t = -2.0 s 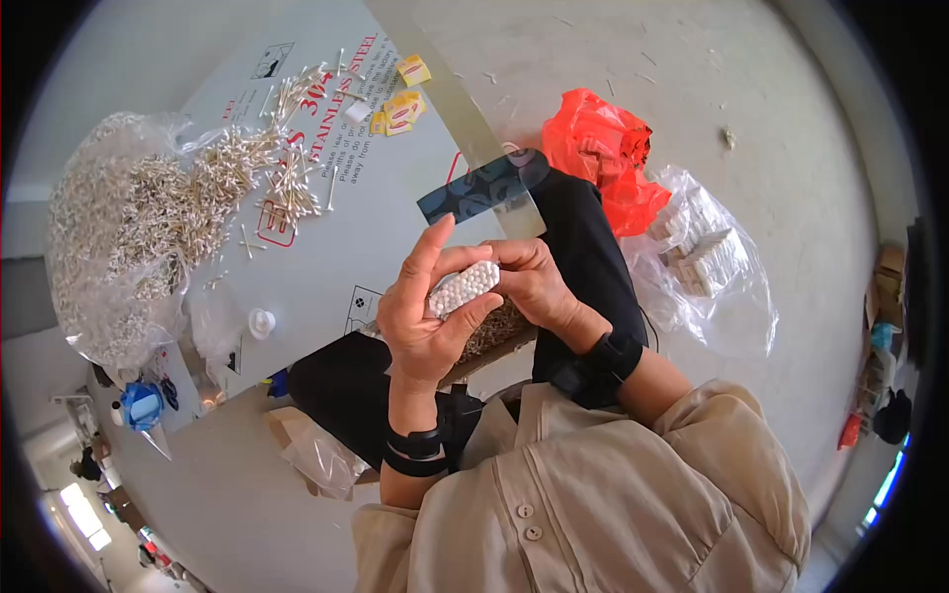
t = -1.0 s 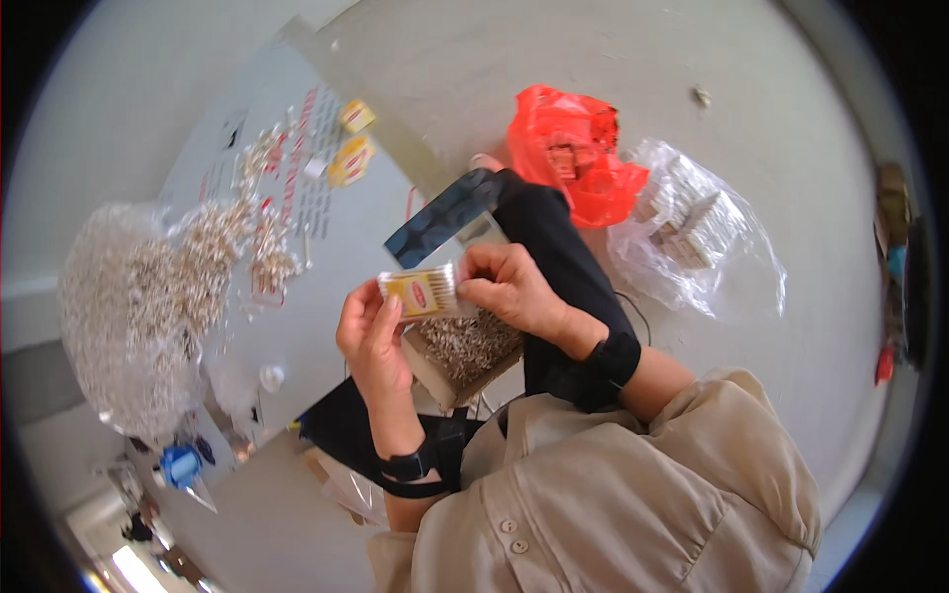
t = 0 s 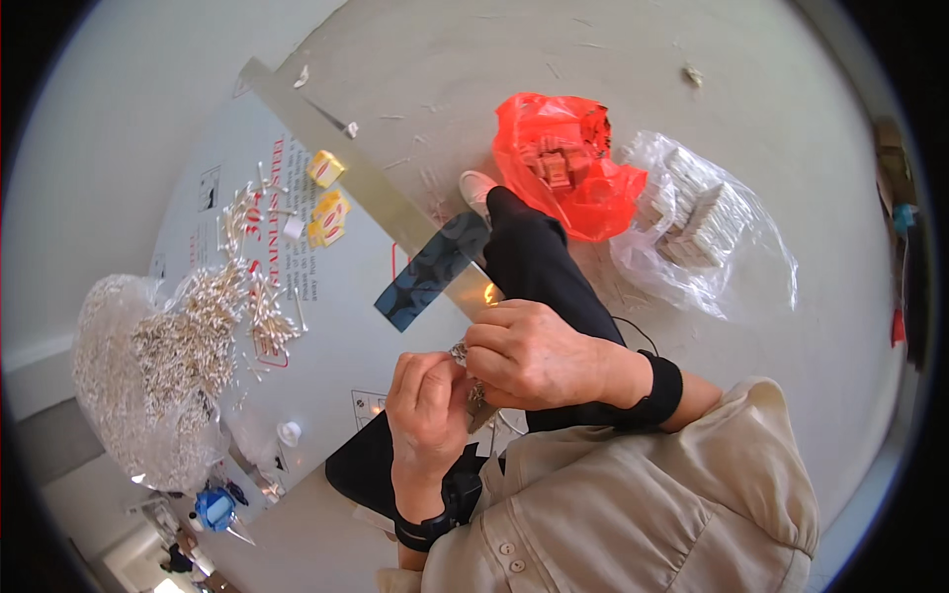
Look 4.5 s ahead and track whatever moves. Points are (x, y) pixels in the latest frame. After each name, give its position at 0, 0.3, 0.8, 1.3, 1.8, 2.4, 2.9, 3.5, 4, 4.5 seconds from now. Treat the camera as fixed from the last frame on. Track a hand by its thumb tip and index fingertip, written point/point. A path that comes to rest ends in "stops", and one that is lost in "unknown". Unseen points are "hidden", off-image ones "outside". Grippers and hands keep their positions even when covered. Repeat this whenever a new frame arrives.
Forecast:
filled cotton swab packet with yellow label: (466, 371) (480, 366) (541, 208) hidden hidden hidden hidden hidden hidden hidden
small clear plastic bag: hidden hidden hidden hidden (254, 429) (376, 428) (393, 408) (410, 386) (438, 367) (438, 331)
left hand: (464, 375)/(456, 366) (464, 372)/(457, 375) (446, 335)/(436, 321) (271, 442)/(272, 445) (278, 422)/(277, 427) (318, 428)/(315, 427) (304, 416)/(303, 416) (345, 400)/(349, 410) (427, 363)/(434, 373) (446, 325)/(448, 344)
right hand: (493, 381)/(497, 366) (518, 365)/(524, 347) (590, 202)/(585, 198) (524, 189)/(523, 188) (410, 349)/(406, 348) (379, 400)/(376, 407) (401, 375)/(398, 384) (416, 352)/(412, 333) (444, 331)/(441, 306) (454, 352)/(455, 337)

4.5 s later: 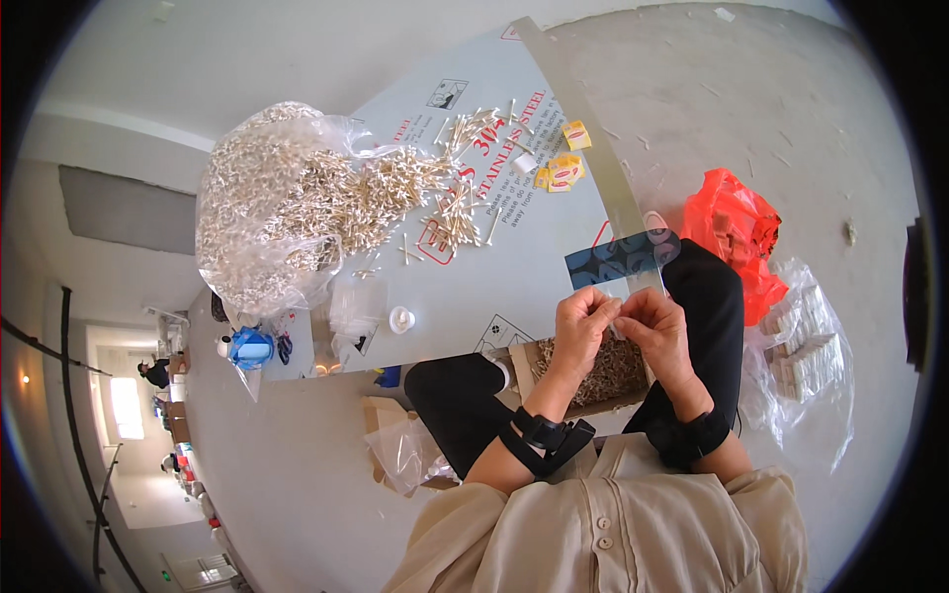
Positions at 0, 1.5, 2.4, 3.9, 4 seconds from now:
small clear plastic bag: (623, 294) (691, 222) (660, 243) stops
left hand: (618, 300)/(610, 316) (664, 221)/(663, 213) (631, 235)/(633, 230) (458, 253)/(458, 234) (461, 253)/(459, 231)
right hand: (615, 323)/(622, 311) (672, 240)/(670, 245) (634, 275)/(641, 276) (468, 234)/(485, 216) (470, 232)/(484, 217)

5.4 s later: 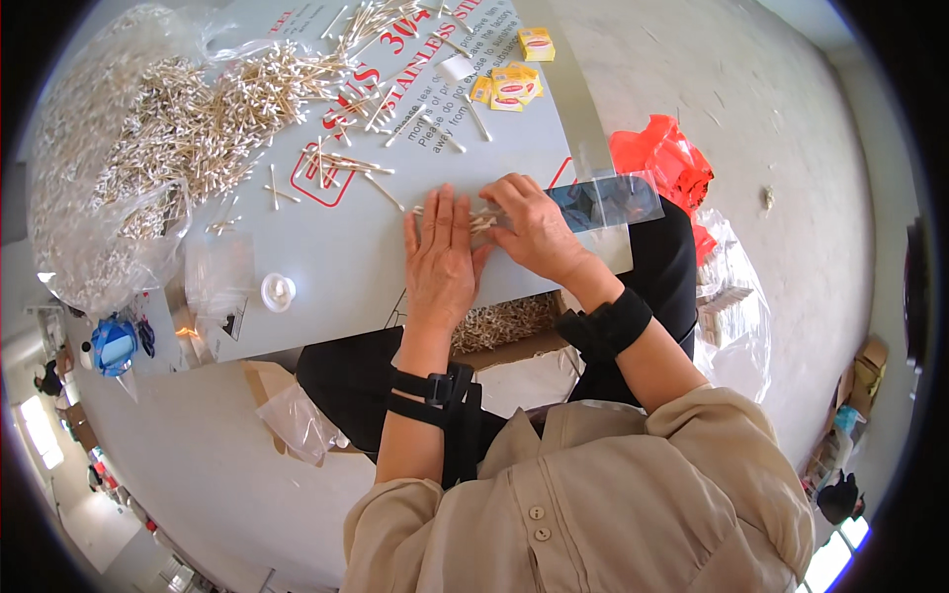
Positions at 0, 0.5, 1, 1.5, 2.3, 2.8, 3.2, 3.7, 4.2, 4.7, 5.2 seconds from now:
bunch of wooden cotton swabs: (474, 221) (481, 199) (469, 197) (473, 206) (473, 199) (493, 225) (487, 228) (472, 220) (501, 221) (504, 200) (503, 209)
left hand: (481, 242)/(462, 197) (476, 214)/(455, 156) (440, 187)/(438, 170) (453, 256)/(459, 246) (426, 225)/(431, 217) (472, 215)/(473, 209) (434, 208)/(423, 201) (434, 206)/(430, 205) (494, 236)/(480, 193) (504, 225)/(478, 169) (485, 195)/(453, 163)
right hand: (497, 224)/(490, 200) (514, 221)/(516, 186) (509, 226)/(512, 220) (535, 244)/(538, 214) (513, 239)/(512, 234) (529, 260)/(521, 232) (522, 229)/(525, 202) (489, 190)/(497, 183) (505, 203)/(506, 200) (536, 194)/(528, 172) (516, 181)/(512, 157)

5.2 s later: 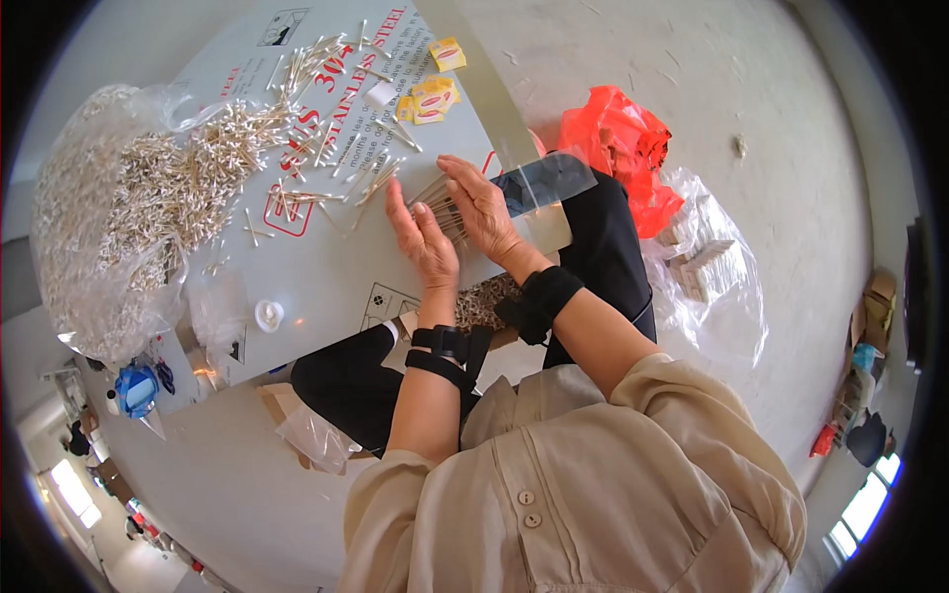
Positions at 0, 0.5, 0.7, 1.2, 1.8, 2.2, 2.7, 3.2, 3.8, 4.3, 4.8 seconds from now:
bunch of wooden cotton swabs: (442, 211) (460, 208) (463, 217) (463, 216) (462, 214) (465, 213) (474, 209) stops
left hand: (422, 202)/(394, 179) (431, 188)/(421, 163) (432, 211)/(412, 184) (418, 209)/(392, 186) (424, 204)/(406, 178) (434, 245)/(399, 216) unknown
right hand: (450, 183)/(444, 162) (459, 170)/(447, 153) (476, 184)/(465, 168) (481, 162)/(469, 146) (485, 174)/(474, 158) (515, 201)/(509, 194) (507, 216)/(502, 213) (504, 217)/(501, 217) (502, 217)/(495, 207) (497, 211)/(494, 205) (497, 210)/(491, 201)

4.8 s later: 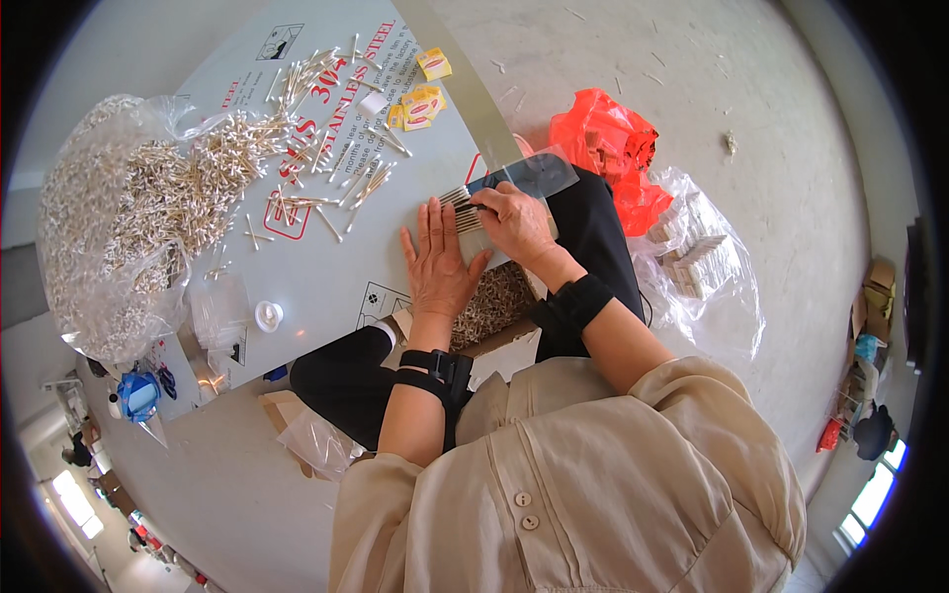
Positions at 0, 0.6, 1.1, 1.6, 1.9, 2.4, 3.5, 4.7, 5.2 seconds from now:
right hand: (484, 211)/(479, 202) (481, 205)/(475, 197) (482, 205)/(476, 190) (488, 201)/(478, 190) (484, 202)/(478, 189) (478, 185)/(471, 166) (498, 206)/(496, 203) (496, 222)/(489, 210) (491, 221)/(486, 210)

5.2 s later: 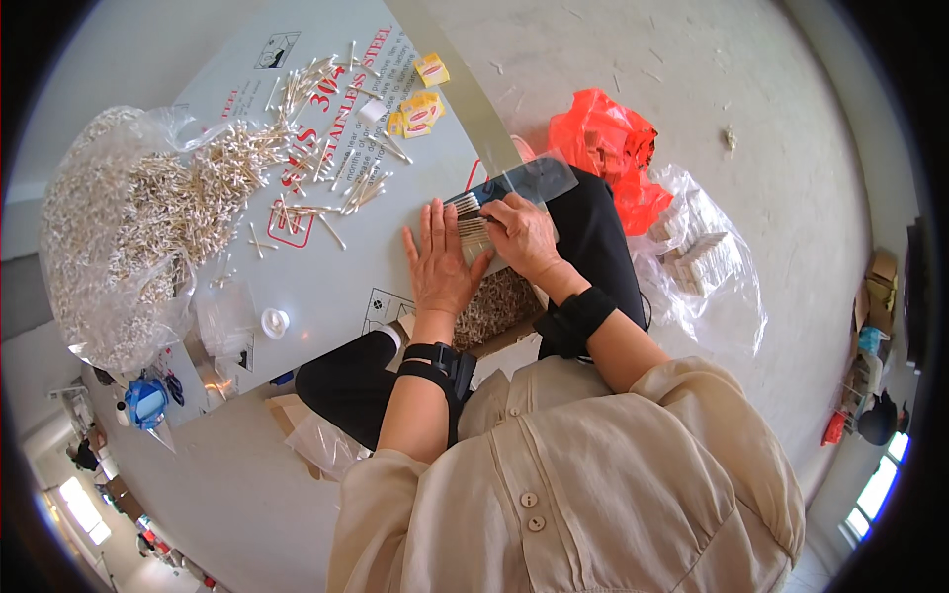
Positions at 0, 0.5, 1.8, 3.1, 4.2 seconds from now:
bunch of wooden cotton swabs: (469, 219) (469, 221) (471, 213) (498, 197) (501, 186)
right hand: (492, 224)/(487, 214) (493, 233)/(483, 204) (503, 198)/(509, 177) (512, 195)/(519, 194) (514, 198)/(517, 195)

